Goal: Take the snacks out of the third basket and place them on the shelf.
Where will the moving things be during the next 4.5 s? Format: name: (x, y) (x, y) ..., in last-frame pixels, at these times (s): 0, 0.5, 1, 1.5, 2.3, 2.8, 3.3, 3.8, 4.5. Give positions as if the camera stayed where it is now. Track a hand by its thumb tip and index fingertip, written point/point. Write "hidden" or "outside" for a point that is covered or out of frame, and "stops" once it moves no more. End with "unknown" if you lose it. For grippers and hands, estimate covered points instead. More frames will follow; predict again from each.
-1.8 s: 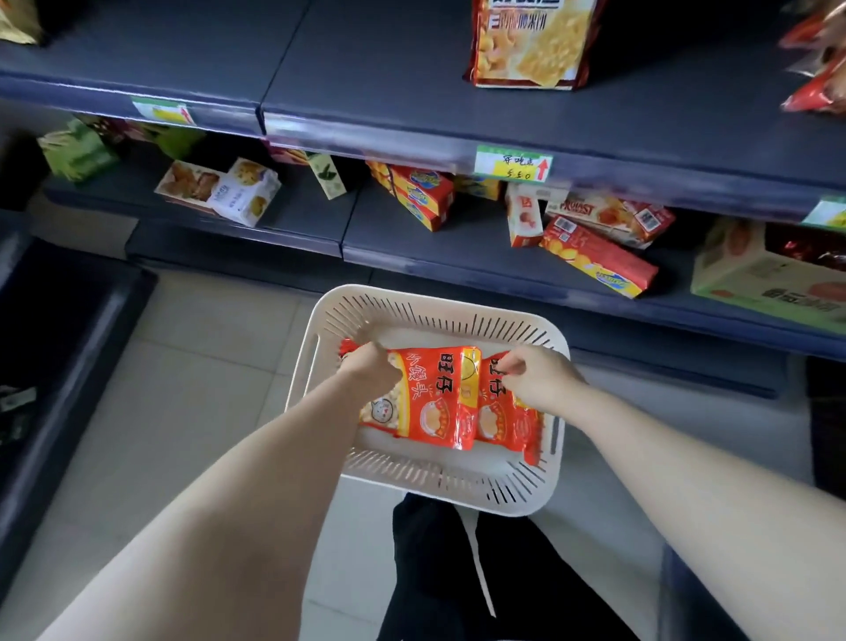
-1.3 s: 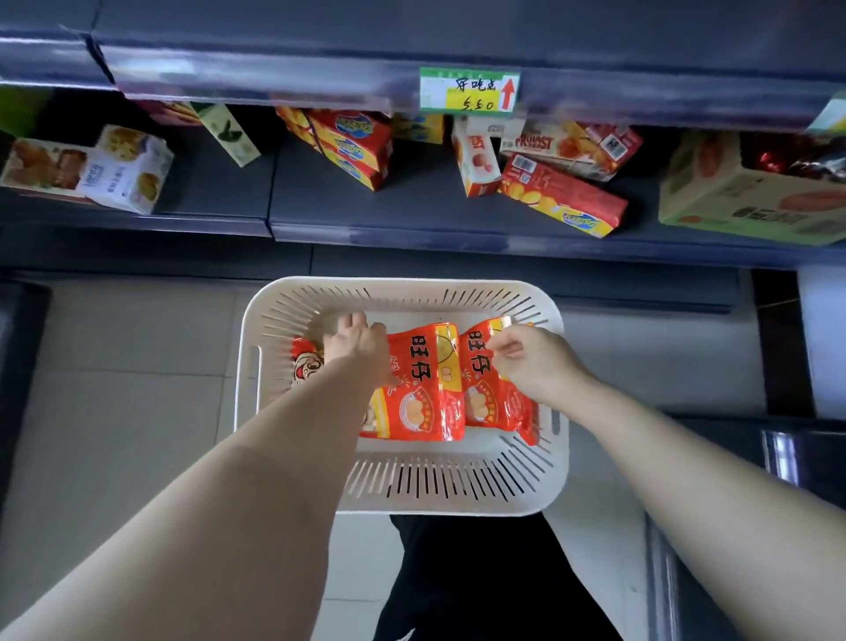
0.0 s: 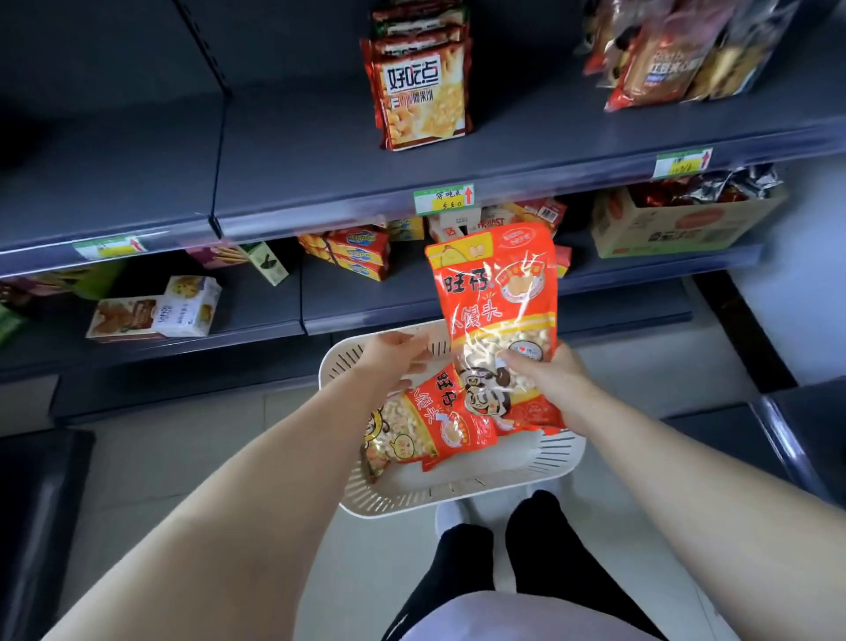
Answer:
red snack pouch with cow mascot: (500, 324) (536, 330) (536, 335) (567, 336) outside outside hidden outside outside
red snack pouch with bee mascot: (423, 423) (423, 423) (438, 406) (446, 388) (732, 374) outside hidden hidden outside
left hand: (423, 333)/(425, 344) (417, 418)/(404, 381) (405, 418)/(406, 396) (433, 413)/(421, 399) (614, 344)/(578, 337) outside unknown
right hand: (496, 353)/(511, 344) (522, 364)/(535, 354) (526, 370)/(536, 361) (547, 367)/(558, 362) outside outside outside outside outside

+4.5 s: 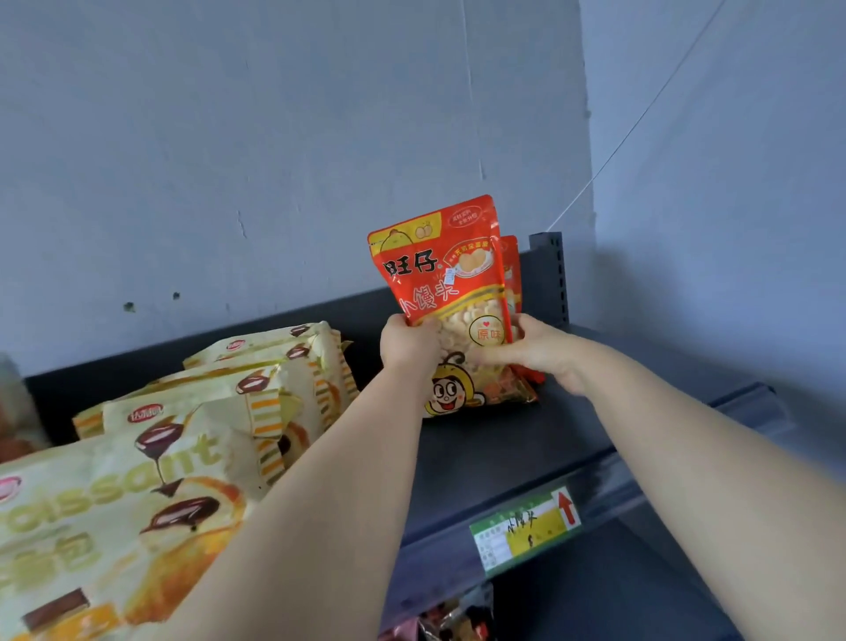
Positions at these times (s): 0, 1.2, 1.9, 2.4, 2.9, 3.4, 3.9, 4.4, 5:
red snack pouch with cow mascot: (513, 311) (481, 285) stops
red snack pouch with bee mascot: (452, 307) (427, 373) stops
left hand: (438, 326)/(429, 322) outside unknown
right hand: (461, 356)/(483, 326) outside unknown

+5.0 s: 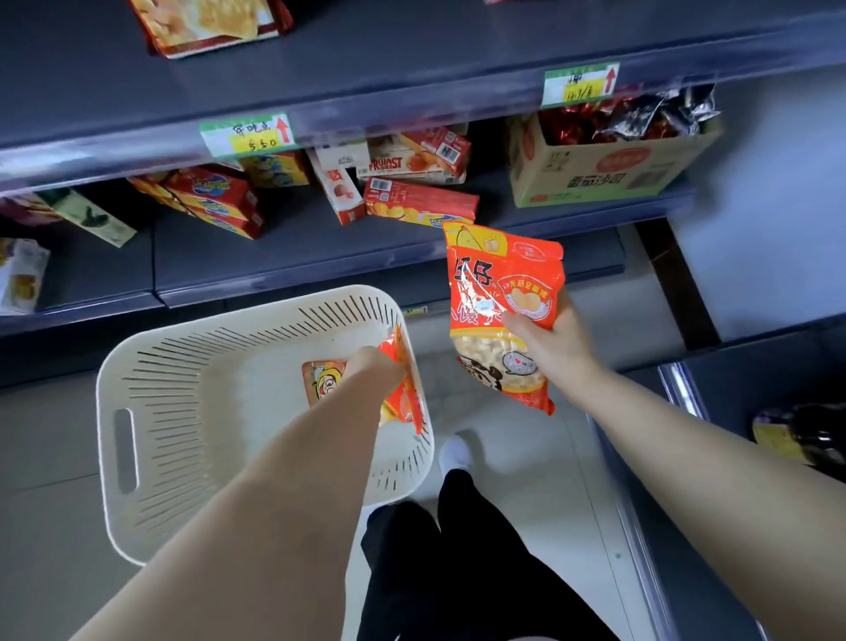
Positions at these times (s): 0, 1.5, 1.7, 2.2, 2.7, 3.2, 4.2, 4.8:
red snack pouch with cow mascot: (502, 312) (667, 403) (807, 464) hidden hidden hidden hidden hidden

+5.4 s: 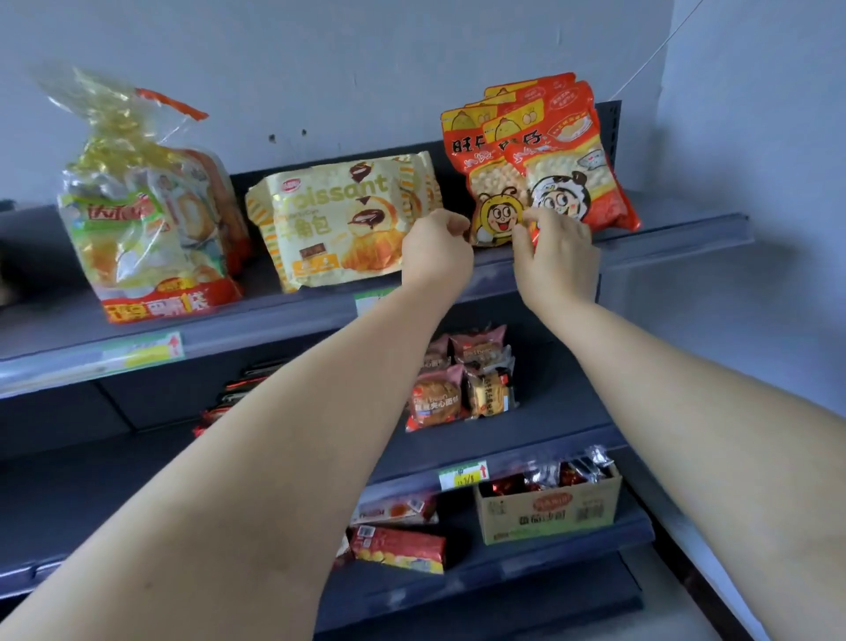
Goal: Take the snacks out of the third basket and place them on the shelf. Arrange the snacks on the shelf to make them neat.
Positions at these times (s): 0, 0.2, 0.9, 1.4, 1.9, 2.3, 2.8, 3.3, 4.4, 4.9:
left hand: (446, 242)/(462, 219) (402, 309)/(415, 297) outside outside outside outside outside outside outside outside
right hand: (523, 226)/(527, 218) (489, 300)/(501, 285) outside outside outside outside outside outside outside outside

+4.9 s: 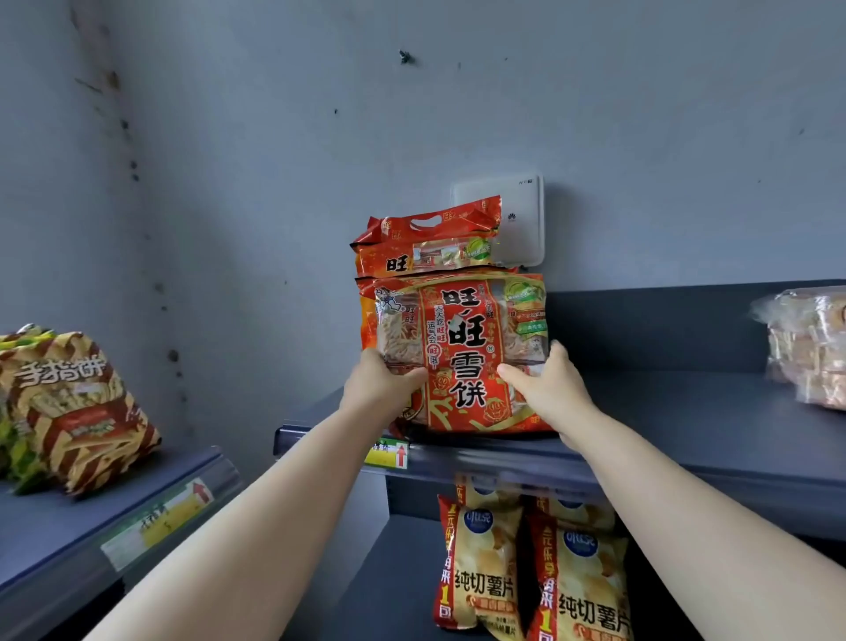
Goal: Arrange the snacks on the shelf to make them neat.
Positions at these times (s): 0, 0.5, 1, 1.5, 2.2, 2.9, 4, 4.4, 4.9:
red snow rice cracker bag: (463, 352) (507, 328) (459, 352) (398, 356) (410, 353) (423, 362) stops
tall red rice cracker bag with handle: (430, 248) (430, 248) (430, 248) (430, 248) (430, 248) (430, 248) (454, 273) (472, 277) (470, 251)
left hand: (426, 363)/(392, 358) (437, 339)/(423, 317) (428, 376)/(406, 362) (343, 387)/(363, 362) (377, 342)/(336, 330) (466, 263)/(447, 254) (454, 240)/(460, 237) (461, 231)/(471, 232) (411, 219)/(385, 205)
right hand: (498, 362)/(538, 346) (539, 347)/(550, 330) (483, 382)/(487, 362) (415, 388)/(473, 341) (494, 271)/(464, 299) (517, 269)/(505, 269) (511, 286)/(502, 283) (533, 288)/(526, 283) (502, 298)/(497, 300)

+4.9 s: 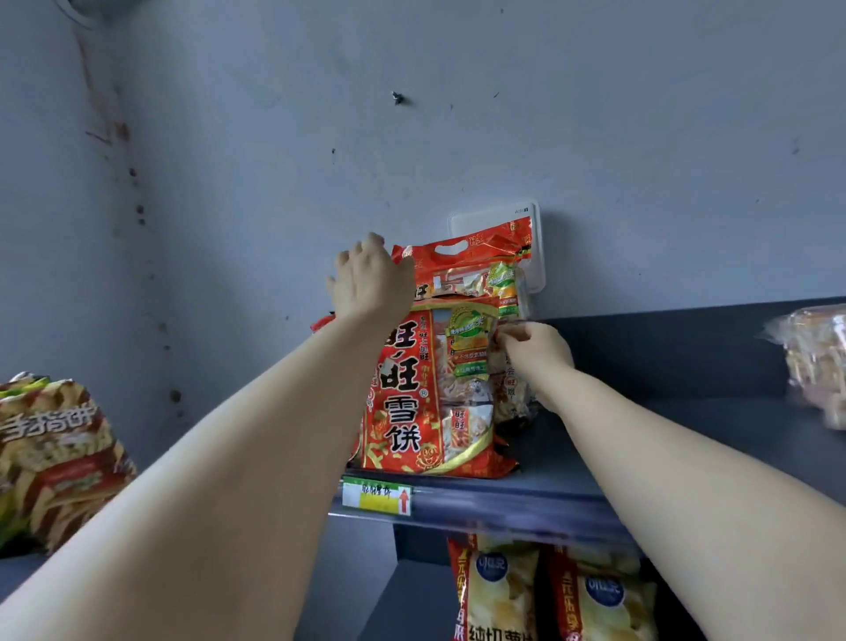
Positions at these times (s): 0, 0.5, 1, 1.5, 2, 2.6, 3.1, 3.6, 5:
clear pack of sachima pastries: (820, 366) (820, 366) (820, 366) (820, 366) (820, 366) (820, 366) outside outside outside
left hand: (406, 253)/(379, 240) (334, 343)/(361, 373) (359, 351)/(378, 370) (345, 349)/(341, 386) (369, 388)/(349, 373) outside/(818, 467) outside outside outside
right hand: (503, 328)/(498, 330) (481, 340)/(474, 355) (491, 343)/(490, 345) (456, 356)/(480, 367) (490, 419)/(504, 385) outside outside outside outside

